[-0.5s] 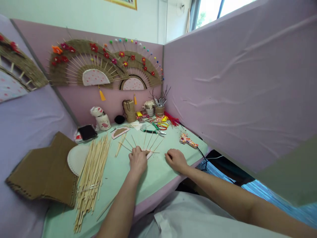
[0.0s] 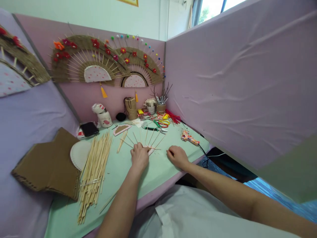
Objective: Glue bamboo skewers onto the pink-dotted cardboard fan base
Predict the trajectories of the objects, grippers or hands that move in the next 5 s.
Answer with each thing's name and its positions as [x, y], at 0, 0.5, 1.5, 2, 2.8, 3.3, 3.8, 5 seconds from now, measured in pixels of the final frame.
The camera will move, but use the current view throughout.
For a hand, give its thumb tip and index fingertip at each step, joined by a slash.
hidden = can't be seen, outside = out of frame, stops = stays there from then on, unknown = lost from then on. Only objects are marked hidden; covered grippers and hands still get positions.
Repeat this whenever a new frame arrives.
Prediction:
left hand: [149, 148]/[150, 150] [149, 148]/[151, 150] [149, 148]/[151, 150] [149, 148]/[150, 150] [149, 149]/[151, 150] [148, 149]/[150, 149] [137, 145]/[138, 141] [157, 161]/[154, 153]
right hand: [168, 150]/[170, 155] [168, 150]/[170, 155] [168, 151]/[171, 156] [165, 146]/[167, 149] [160, 149]/[158, 150] stops

